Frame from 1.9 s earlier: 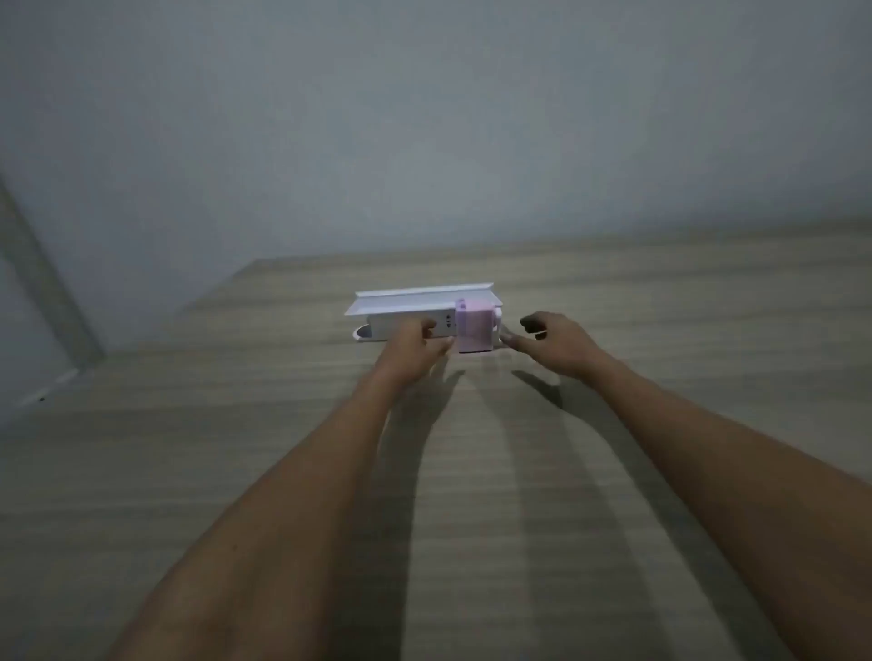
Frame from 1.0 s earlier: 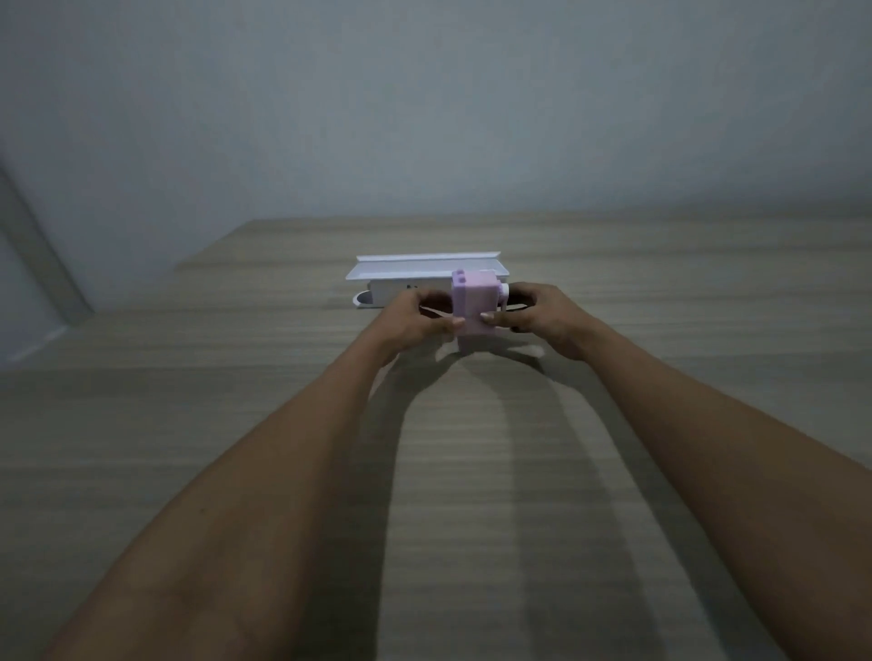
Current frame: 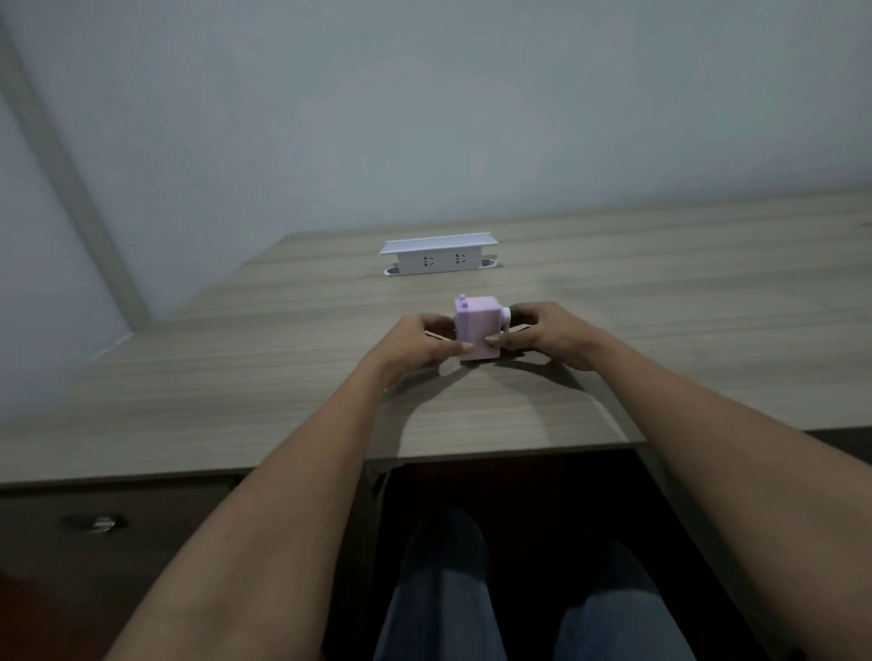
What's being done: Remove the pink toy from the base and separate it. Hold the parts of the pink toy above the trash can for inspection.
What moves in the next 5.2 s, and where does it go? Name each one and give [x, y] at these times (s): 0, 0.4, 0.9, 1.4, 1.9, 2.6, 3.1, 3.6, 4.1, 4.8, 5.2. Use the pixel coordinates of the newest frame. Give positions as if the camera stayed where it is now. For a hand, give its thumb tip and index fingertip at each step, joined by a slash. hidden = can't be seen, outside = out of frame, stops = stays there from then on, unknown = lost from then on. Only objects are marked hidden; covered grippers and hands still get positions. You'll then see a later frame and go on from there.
pink shavings drawer: [469, 349] [468, 350] [418, 349] [432, 279] [612, 249] outside outside outside outside outside outside
left hand: [467, 350]/[465, 334] [466, 350]/[462, 336] [408, 359]/[405, 338] [421, 300]/[416, 271] [597, 266]/[592, 238] outside outside outside outside outside outside
right hand: [492, 344]/[490, 328] [493, 346]/[490, 329] [493, 349]/[491, 328] [494, 288]/[498, 257] [624, 270]/[618, 243] outside outside outside outside outside outside

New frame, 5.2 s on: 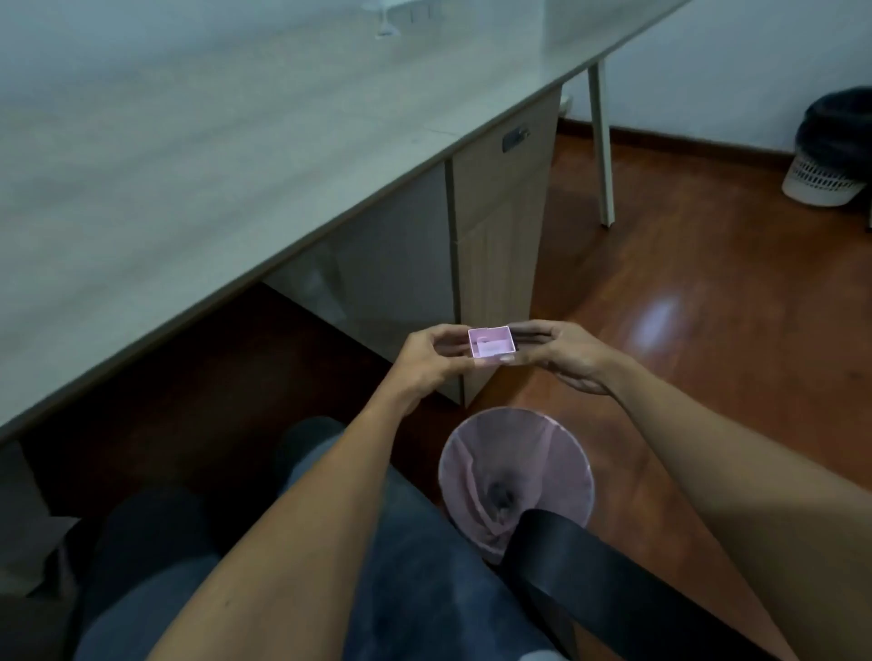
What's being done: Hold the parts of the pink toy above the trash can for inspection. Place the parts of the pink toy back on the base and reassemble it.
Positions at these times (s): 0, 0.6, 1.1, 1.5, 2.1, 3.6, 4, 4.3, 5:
pink shavings drawer: [492, 343] [435, 152] [11, 9] outside outside outside outside outside outside
left hand: [482, 370]/[472, 339] [436, 173]/[416, 143] outside outside outside outside outside outside outside
right hand: [510, 370]/[501, 338] [462, 180]/[442, 142] [62, 41]/[42, 11] outside outside outside outside outside outside

